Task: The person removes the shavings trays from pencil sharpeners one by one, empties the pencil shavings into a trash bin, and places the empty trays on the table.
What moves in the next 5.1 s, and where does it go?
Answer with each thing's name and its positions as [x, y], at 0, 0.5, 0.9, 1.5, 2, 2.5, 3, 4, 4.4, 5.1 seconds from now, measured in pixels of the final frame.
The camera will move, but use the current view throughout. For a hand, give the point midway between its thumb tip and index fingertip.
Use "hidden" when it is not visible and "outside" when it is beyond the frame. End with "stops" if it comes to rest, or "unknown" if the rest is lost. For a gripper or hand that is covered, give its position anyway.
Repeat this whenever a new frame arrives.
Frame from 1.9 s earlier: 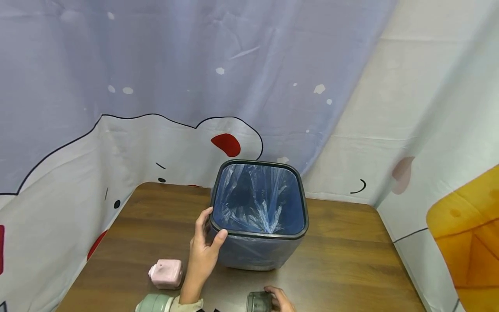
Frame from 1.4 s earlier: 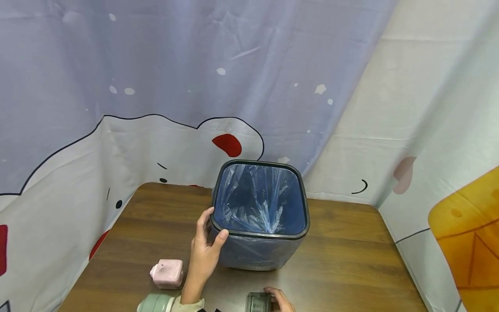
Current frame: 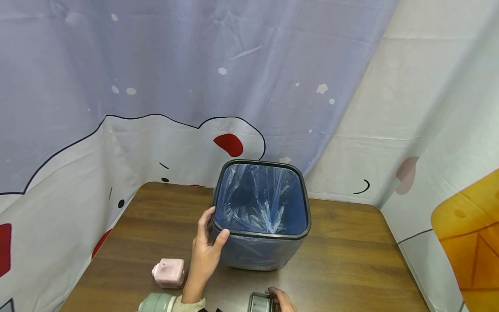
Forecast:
left hand: [218, 217] [216, 218] [200, 225] [176, 249] [181, 260] [179, 264] stops
right hand: [262, 298] [256, 287] [240, 289] [221, 288] [208, 285] [199, 286] [191, 289] [182, 283] [182, 279] [180, 275]

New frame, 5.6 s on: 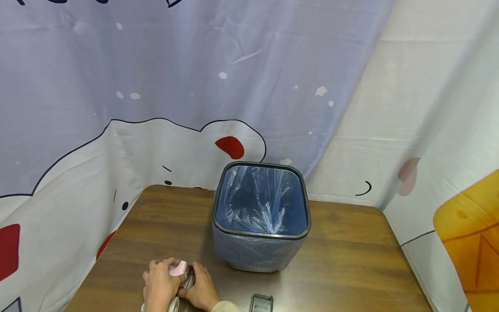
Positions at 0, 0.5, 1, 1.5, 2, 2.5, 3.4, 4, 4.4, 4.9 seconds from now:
clear pink shavings tray: [188, 280] [189, 280] [188, 280] [188, 281] [189, 281] [190, 280] [190, 281] [194, 282] [198, 284] [199, 286]
right hand: [181, 277] [182, 279] [183, 280] [183, 278] [183, 279] [185, 278] [189, 279] [196, 280] [200, 281] [201, 282]

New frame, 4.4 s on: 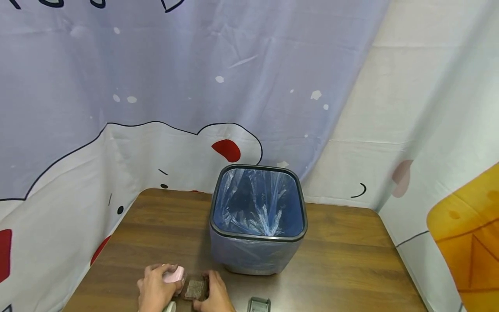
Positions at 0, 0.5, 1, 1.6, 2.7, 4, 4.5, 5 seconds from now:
clear pink shavings tray: [195, 288] [196, 290] [198, 292] [200, 295] [223, 295] [254, 292] [257, 290] [260, 289]
left hand: [178, 273] [179, 272] [178, 266] [181, 254] [191, 234] [218, 223] [224, 227] [224, 227]
right hand: [197, 285] [198, 286] [199, 288] [204, 290] [228, 289] [259, 285] [262, 283] [264, 282]

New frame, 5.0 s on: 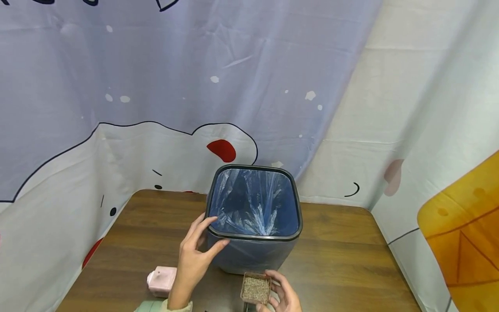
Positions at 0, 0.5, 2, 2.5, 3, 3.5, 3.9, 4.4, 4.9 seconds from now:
clear pink shavings tray: [256, 289] [260, 288] [266, 290] [267, 292] [266, 289] [264, 281] [265, 266] [262, 252] [259, 241]
right hand: [260, 282] [264, 281] [275, 286] [276, 287] [281, 276] [271, 276] [271, 262] [268, 249] [264, 238]

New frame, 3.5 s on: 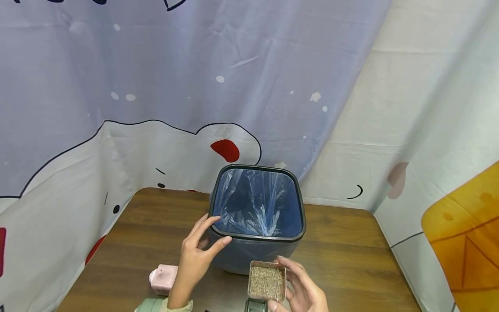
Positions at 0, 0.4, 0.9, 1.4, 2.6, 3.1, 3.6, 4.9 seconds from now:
clear pink shavings tray: [267, 282] [269, 266] [266, 252] [263, 241] [265, 217] [264, 212] [263, 211] [268, 210]
right hand: [274, 277] [274, 263] [271, 249] [267, 238] [268, 214] [267, 210] stops

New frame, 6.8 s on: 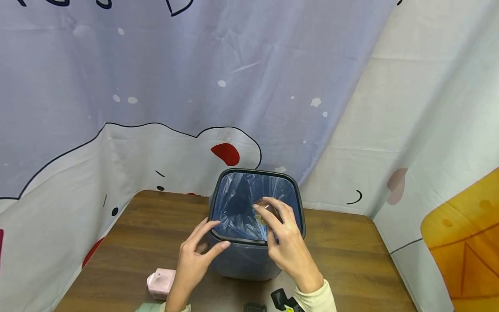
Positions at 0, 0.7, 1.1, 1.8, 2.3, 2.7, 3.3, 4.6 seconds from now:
clear pink shavings tray: [265, 212] [256, 216] [249, 218] [255, 215] [260, 217] [264, 219] [265, 218] [270, 232]
right hand: [261, 216] [254, 223] [251, 228] [254, 222] [259, 219] [263, 218] [269, 217] [275, 230]

